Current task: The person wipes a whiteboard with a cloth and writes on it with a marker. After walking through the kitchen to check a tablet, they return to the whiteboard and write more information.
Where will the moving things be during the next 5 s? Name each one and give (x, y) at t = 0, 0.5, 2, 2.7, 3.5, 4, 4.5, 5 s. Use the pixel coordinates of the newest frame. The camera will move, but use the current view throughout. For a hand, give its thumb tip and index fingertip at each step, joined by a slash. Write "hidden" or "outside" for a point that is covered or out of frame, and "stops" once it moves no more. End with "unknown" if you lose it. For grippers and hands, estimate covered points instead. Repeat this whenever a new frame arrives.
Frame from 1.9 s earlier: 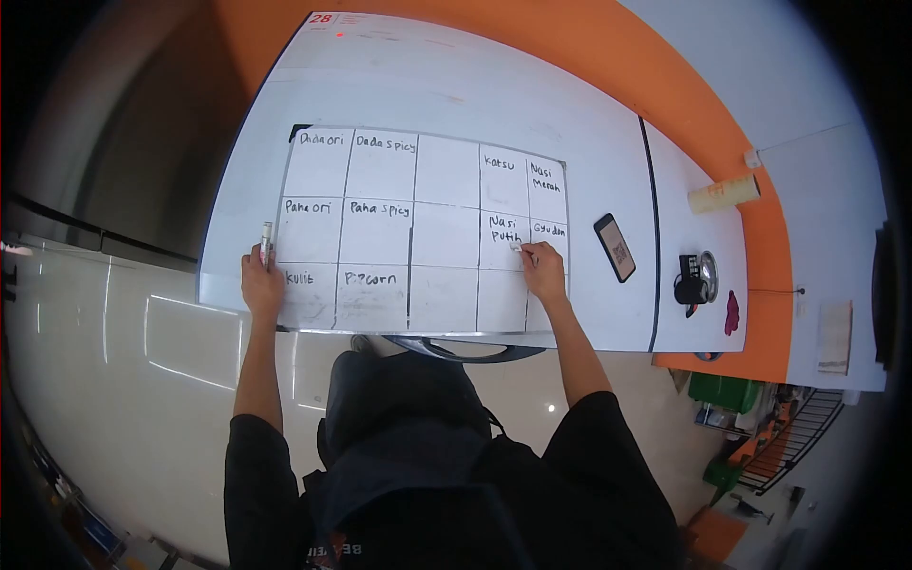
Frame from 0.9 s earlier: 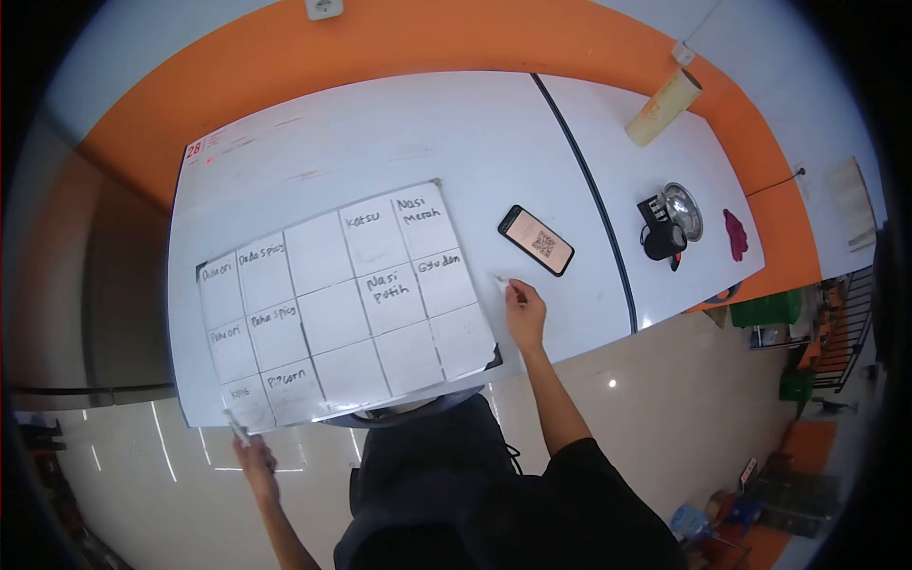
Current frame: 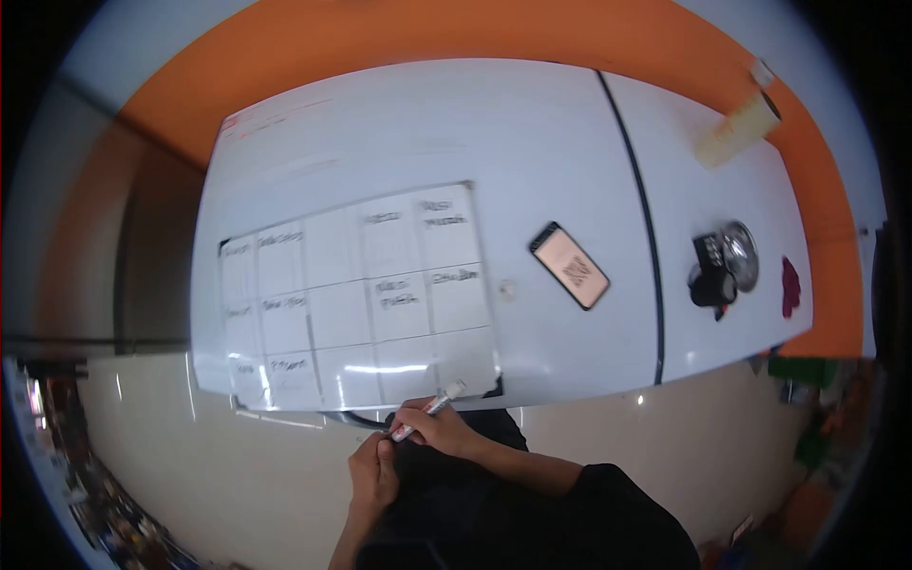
white marker pen: (428, 410) (310, 436) (234, 276) (233, 273) (240, 269) stops
black marker cap: (389, 436) (281, 444) (213, 269) stops
left hand: (389, 437)/(390, 440) (267, 433)/(287, 456) (213, 270)/(212, 264) stops
right hand: (401, 411)/(399, 429) (286, 432)/(288, 439) (223, 266)/(228, 267) (221, 264)/(227, 265) (228, 258)/(234, 264) stops

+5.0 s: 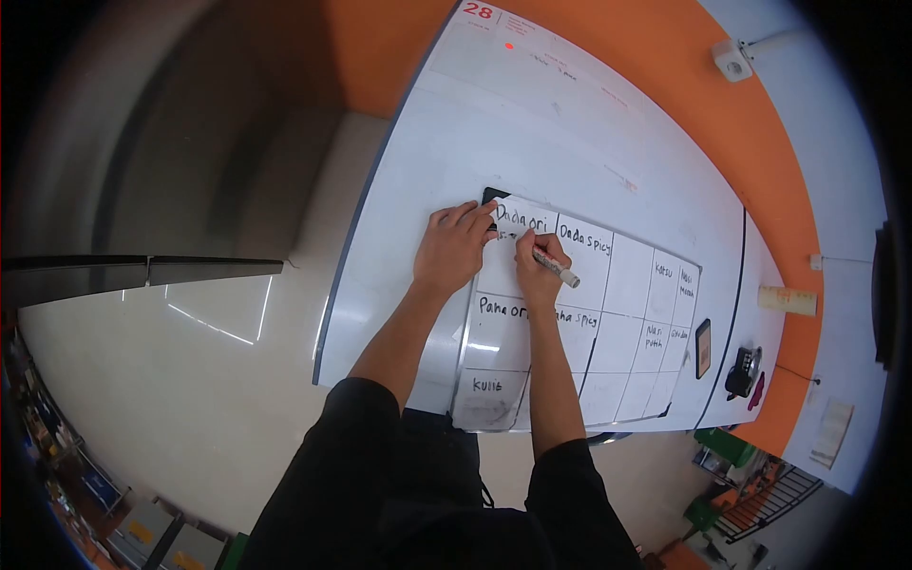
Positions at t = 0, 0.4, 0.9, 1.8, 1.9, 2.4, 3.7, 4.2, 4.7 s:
white marker pen: (551, 264) (551, 266) (569, 265) (586, 312) (582, 337) (518, 360) (538, 355) (539, 361) (573, 349)
right hand: (527, 229)/(528, 245) (525, 235)/(528, 247) (540, 230)/(538, 242) (561, 285)/(556, 286) (547, 313)/(546, 311) (493, 331)/(496, 332) (514, 331)/(515, 332) (516, 332)/(519, 339) (550, 313)/(550, 319)

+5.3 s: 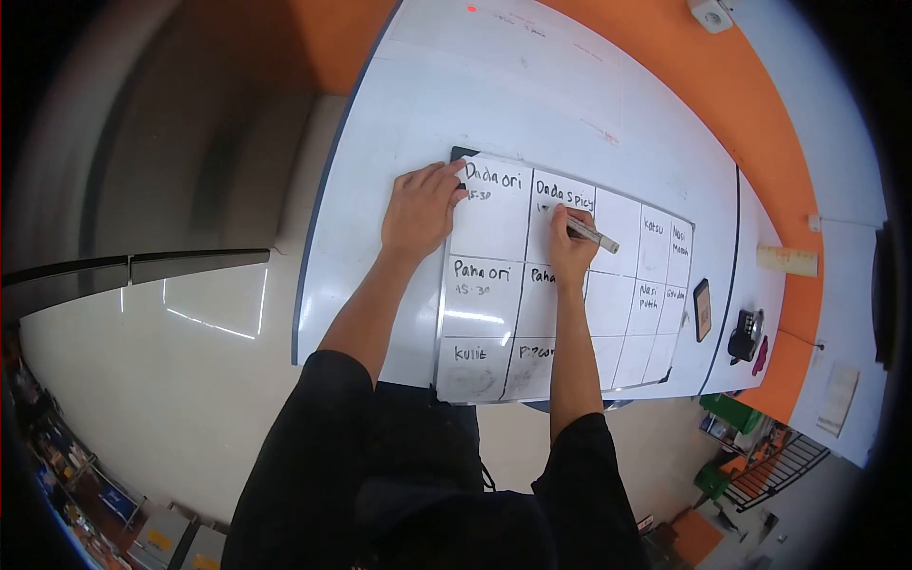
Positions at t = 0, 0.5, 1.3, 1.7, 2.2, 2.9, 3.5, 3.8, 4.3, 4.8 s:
white marker pen: (587, 232) (587, 232) (597, 233) (601, 233) (595, 310) (579, 323) (594, 327) (590, 326) (594, 326) (600, 358)
right hand: (556, 205)/(556, 211) (562, 206)/(561, 213) (570, 206)/(571, 214) (575, 209)/(575, 216) (566, 281)/(567, 289) (552, 295)/(552, 302) (566, 295)/(565, 304) (566, 292)/(567, 303) (573, 295)/(571, 305) (572, 329)/(574, 330)

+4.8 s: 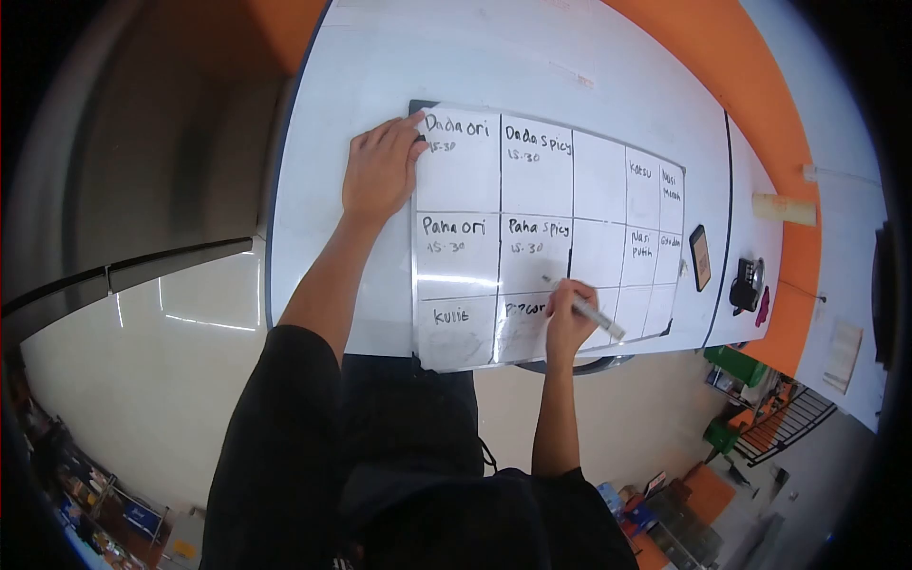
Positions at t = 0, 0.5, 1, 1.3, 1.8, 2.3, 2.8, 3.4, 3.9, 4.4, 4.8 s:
white marker pen: (591, 312) (476, 379) (478, 373) (479, 373) (489, 373) (496, 371) (513, 366) (691, 410) (585, 452) (543, 422) (546, 420)
black marker cap: (420, 138) (421, 139) (421, 138) (420, 139) (420, 139) (420, 139) (419, 140) (463, 283) (503, 429) (485, 425) (497, 431)
right hand: (559, 281)/(561, 283) (446, 351)/(447, 353) (446, 348)/(449, 347) (451, 343)/(455, 345) (458, 345)/(463, 350) (467, 341)/(472, 347) (481, 340)/(486, 346) (683, 408)/(684, 399) (552, 430)/(553, 423) (503, 430)/(503, 421) (547, 419)/(543, 416)

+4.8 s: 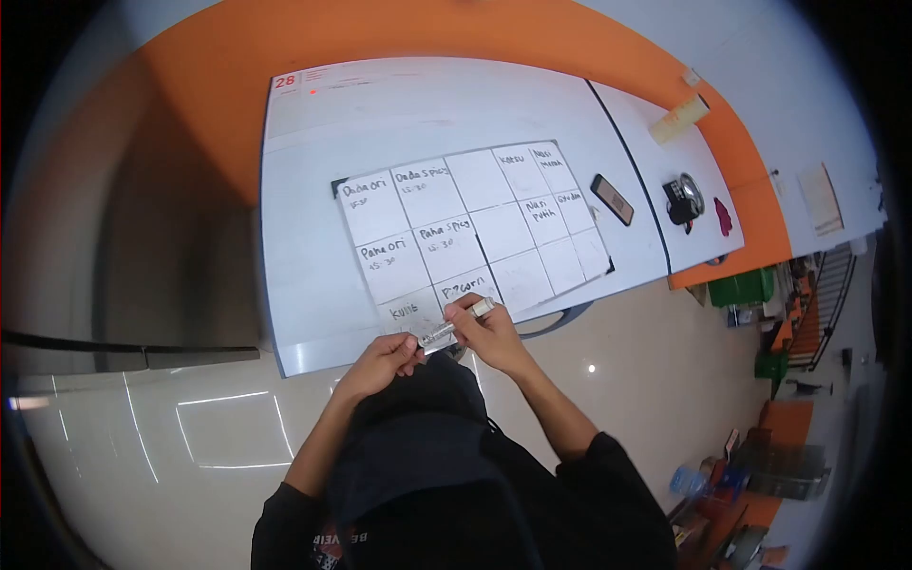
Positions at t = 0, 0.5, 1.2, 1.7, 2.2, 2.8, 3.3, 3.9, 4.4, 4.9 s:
white marker pen: (456, 323) (744, 293) (664, 289) (636, 288) (515, 347) (434, 347) (432, 350) (439, 347) (442, 351) (447, 342)
black marker cap: (419, 345) (720, 276) (649, 277) (622, 284) (482, 378) (408, 320) (355, 276) stops
left hand: (415, 333)/(422, 356) (307, 376)/(318, 372) (396, 458)/(393, 456) (401, 421)/(398, 418) (492, 378)/(482, 376) (345, 296)/(343, 299) (359, 274)/(352, 274) stops
right hand: (446, 313)/(449, 319) (737, 276)/(732, 282) (656, 278)/(652, 282) (619, 281)/(618, 280) (495, 365)/(492, 366) (408, 348)/(409, 340) (405, 342)/(410, 338) (414, 339)/(418, 334) (417, 343)/(419, 336) (423, 331)/(425, 328)

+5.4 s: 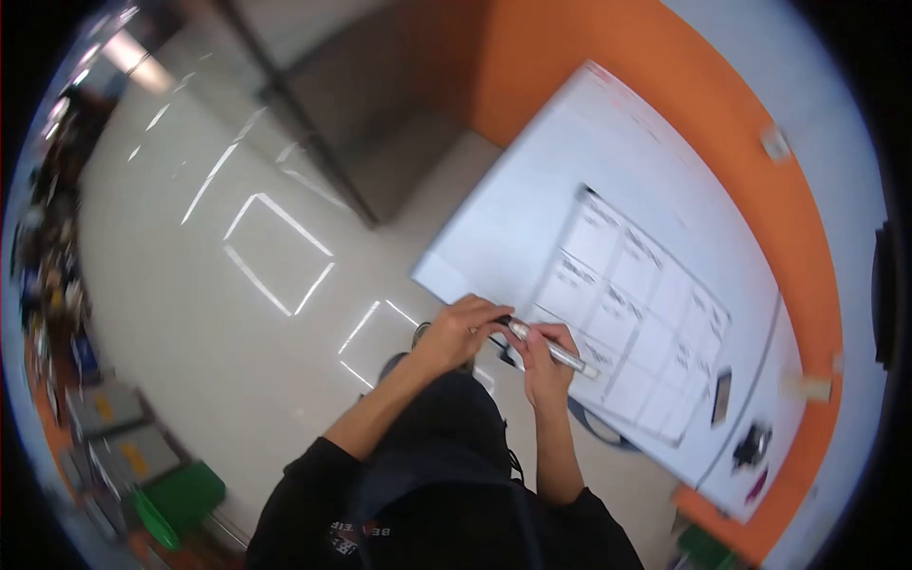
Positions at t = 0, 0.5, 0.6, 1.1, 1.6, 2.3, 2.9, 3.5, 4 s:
white marker pen: (553, 349) (253, 348) (214, 353) (138, 315) (78, 303) (56, 242) (49, 220) (55, 176) (52, 198)
black marker cap: (503, 319) (243, 379) hidden hidden hidden (55, 242) hidden hidden hidden
left hand: (497, 326)/(506, 304) (241, 385)/(239, 378) (211, 388)/(217, 387) (134, 321)/(146, 330) (79, 308)/(84, 310) (49, 246)/(53, 234) (52, 261)/(53, 253) (49, 200)/(51, 193) (48, 203)/(49, 202)
right hand: (532, 331)/(532, 327) (240, 367)/(245, 363) (211, 372)/(215, 371) (130, 303)/(138, 305) (74, 296)/(75, 293) (55, 246)/(59, 243) (47, 229)/(50, 229) (53, 188)/(55, 188) (52, 198)/(54, 197)

